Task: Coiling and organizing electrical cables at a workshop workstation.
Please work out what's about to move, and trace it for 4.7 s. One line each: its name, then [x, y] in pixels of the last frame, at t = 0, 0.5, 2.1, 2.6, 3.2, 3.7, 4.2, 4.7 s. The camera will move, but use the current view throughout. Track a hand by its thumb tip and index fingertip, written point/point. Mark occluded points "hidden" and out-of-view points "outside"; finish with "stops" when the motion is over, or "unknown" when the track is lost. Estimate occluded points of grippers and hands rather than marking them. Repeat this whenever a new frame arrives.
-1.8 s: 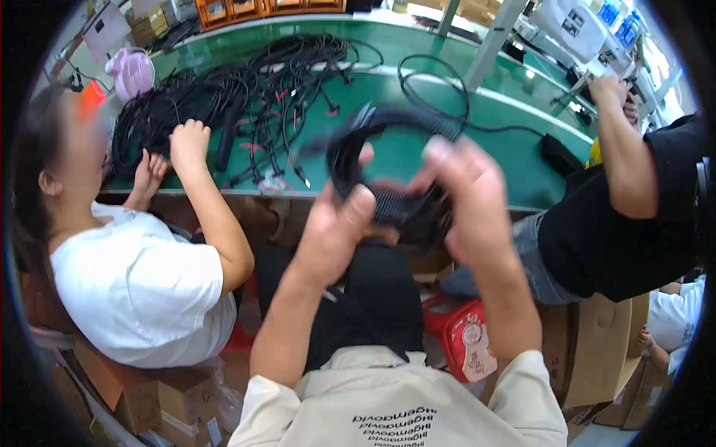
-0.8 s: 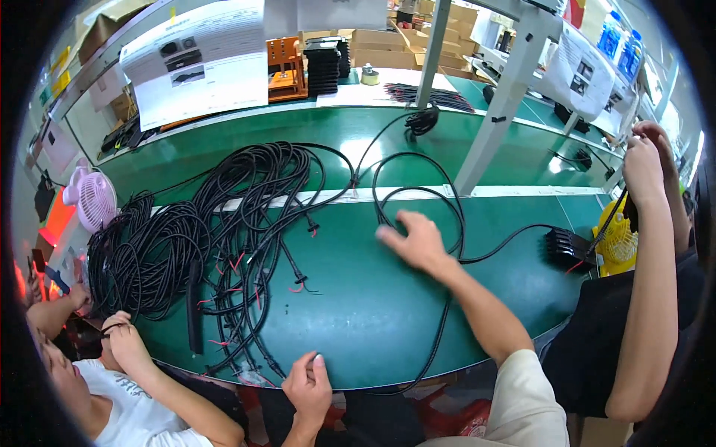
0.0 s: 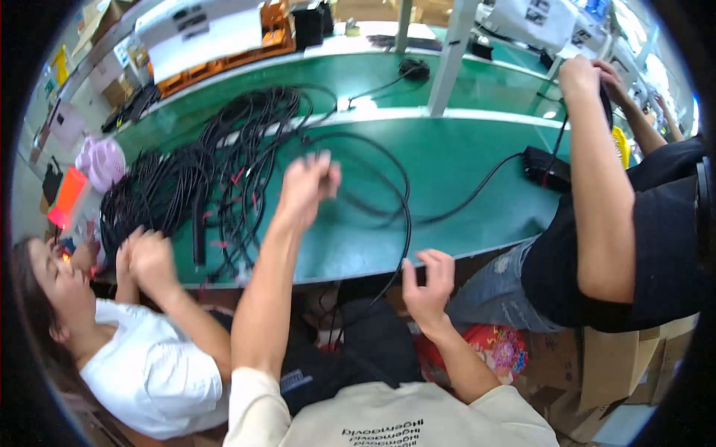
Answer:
black corrugated cable with strap: [394, 277] [373, 295] [349, 227] [346, 195] [303, 219] [379, 284] [401, 421] [395, 364]
black corrugated cable: [364, 184] [329, 244] stops
left hand: [330, 152]/[334, 162] [352, 325]/[326, 307] [326, 295]/[338, 297] [154, 185]/[196, 170] [212, 8]/[269, 22] [352, 325]/[352, 307] [377, 389]/[363, 371] [384, 404]/[378, 379]
right hand: [402, 266]/[415, 256] [384, 262]/[373, 268] outside outside [368, 130]/[416, 155] [496, 171]/[440, 229] [458, 387]/[449, 394] [433, 370]/[415, 371]

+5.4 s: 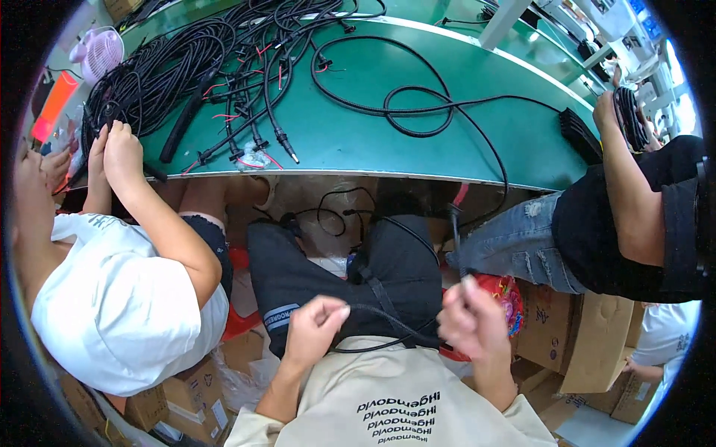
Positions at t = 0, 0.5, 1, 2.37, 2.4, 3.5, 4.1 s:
black corrugated cable with strap: [397, 324] [422, 304] [419, 331] [414, 290] [412, 290] [407, 274] [485, 266]
left hand: [347, 312]/[347, 311] [387, 352]/[389, 327] [390, 380]/[394, 364] [401, 360]/[401, 352] [404, 355]/[403, 346] [386, 265]/[398, 265] [323, 300]/[327, 307]
right hand: [467, 282]/[446, 301] [443, 271]/[420, 285] [419, 262]/[390, 276] [411, 293]/[391, 310] [409, 291]/[390, 307] [427, 282]/[416, 301] [533, 227]/[524, 237]

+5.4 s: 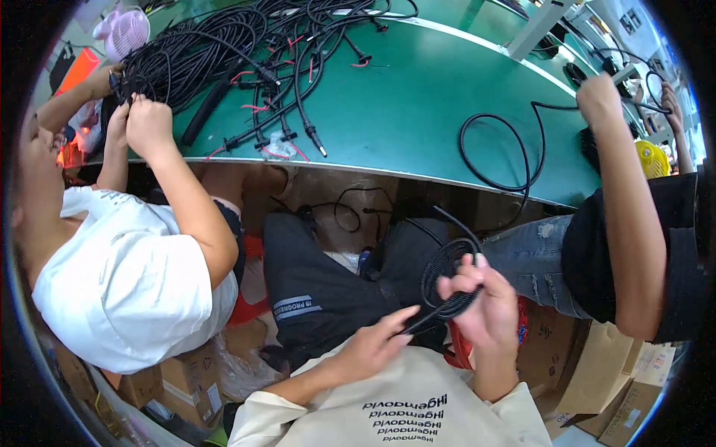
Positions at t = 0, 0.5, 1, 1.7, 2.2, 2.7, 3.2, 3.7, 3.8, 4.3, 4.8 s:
black corrugated cable with strap: [450, 279] [552, 302] [687, 133] [484, 259] [444, 272] [470, 265] [440, 288] [436, 284] [436, 284] [465, 284] [442, 285]
left hand: [402, 334]/[411, 314] [404, 304]/[405, 305] [370, 204]/[374, 211] [350, 153]/[338, 162] [427, 331]/[426, 319] [365, 313]/[366, 305] [424, 294]/[429, 273] [416, 299]/[427, 273] [418, 310]/[434, 282] [364, 323]/[370, 316] [436, 305]/[442, 291]
right hand: [482, 261]/[466, 264] [619, 278]/[609, 277] unknown

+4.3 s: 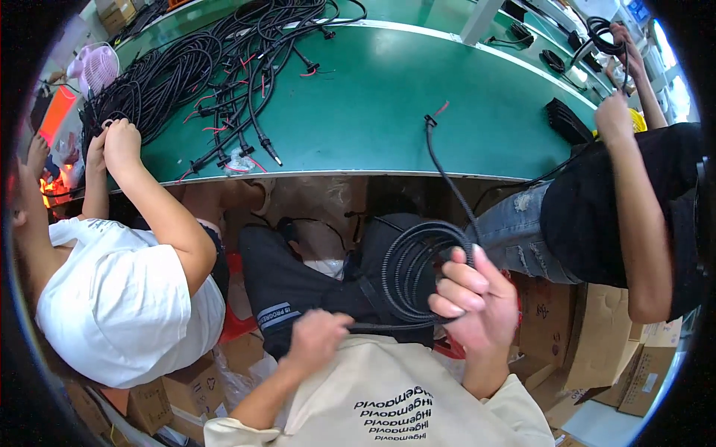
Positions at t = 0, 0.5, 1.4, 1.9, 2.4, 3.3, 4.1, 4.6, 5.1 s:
black corrugated cable with strap: [430, 272] [406, 275] [395, 300] [408, 266] [406, 298] [389, 310] [410, 251] [401, 269] [386, 266]
left hand: [340, 323]/[346, 316] [399, 295]/[404, 281] [362, 230]/[351, 233] [376, 324]/[387, 302] [403, 260]/[393, 249] [383, 232]/[373, 232] [382, 315]/[386, 307] [401, 285]/[392, 273] [356, 264]/[369, 242]
right hand: [479, 249]/[459, 253] [412, 278]/[392, 280] [409, 289]/[384, 307] [451, 243]/[419, 252] [411, 280]/[385, 295] [397, 292]/[374, 310] [436, 236]/[422, 245] [433, 250]/[430, 269] [428, 280]/[391, 309]

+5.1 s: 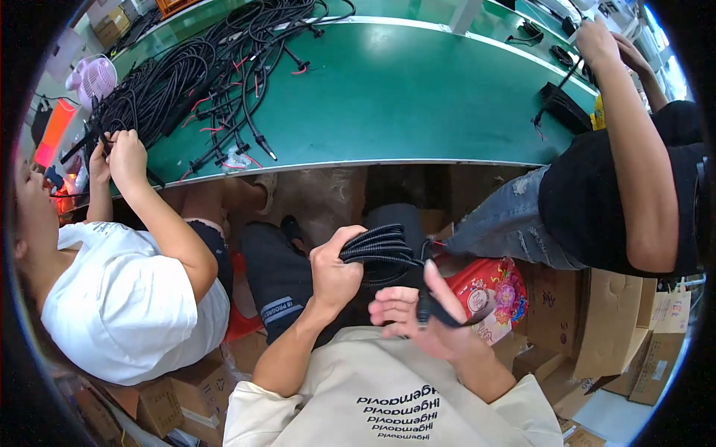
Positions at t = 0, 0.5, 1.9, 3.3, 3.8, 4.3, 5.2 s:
black corrugated cable with strap: [380, 255] [386, 286] [375, 331] [376, 313] [375, 305] [371, 317] [359, 347]
left hand: [352, 256]/[363, 233] [375, 282]/[383, 269] [368, 313]/[373, 307] [359, 292]/[367, 292] [377, 312]/[377, 322] [364, 309]/[377, 323] [369, 324]/[363, 325]
right hand: [422, 267]/[386, 298] [404, 290]/[400, 267] [387, 322]/[379, 290] [388, 304]/[388, 289] [381, 302]/[381, 292] [376, 322]/[377, 298] [369, 351]/[367, 326]

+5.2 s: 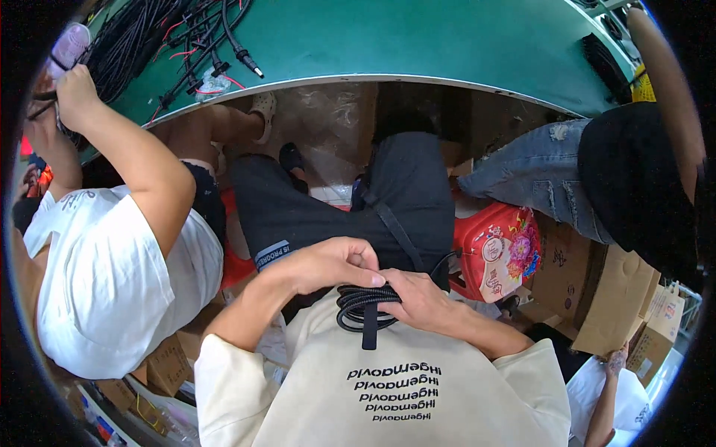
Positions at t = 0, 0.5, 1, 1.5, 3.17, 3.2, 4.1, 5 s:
black corrugated cable with strap: [368, 304] [381, 300] [374, 302] [392, 258] [385, 211] [384, 213] [373, 195] [382, 191]
left hand: [381, 278]/[373, 279] [380, 285]/[380, 271] [388, 269]/[383, 275] [370, 212]/[370, 211] [389, 210]/[385, 224] [389, 211]/[386, 223] [387, 206]/[378, 237] [319, 156]/[362, 195]
right hand: [378, 307]/[378, 279] [376, 287]/[380, 263] [385, 301]/[393, 279] [396, 251]/[402, 227] [399, 197]/[394, 194] [399, 195]/[393, 195] [377, 219]/[390, 204] [395, 180]/[380, 164]

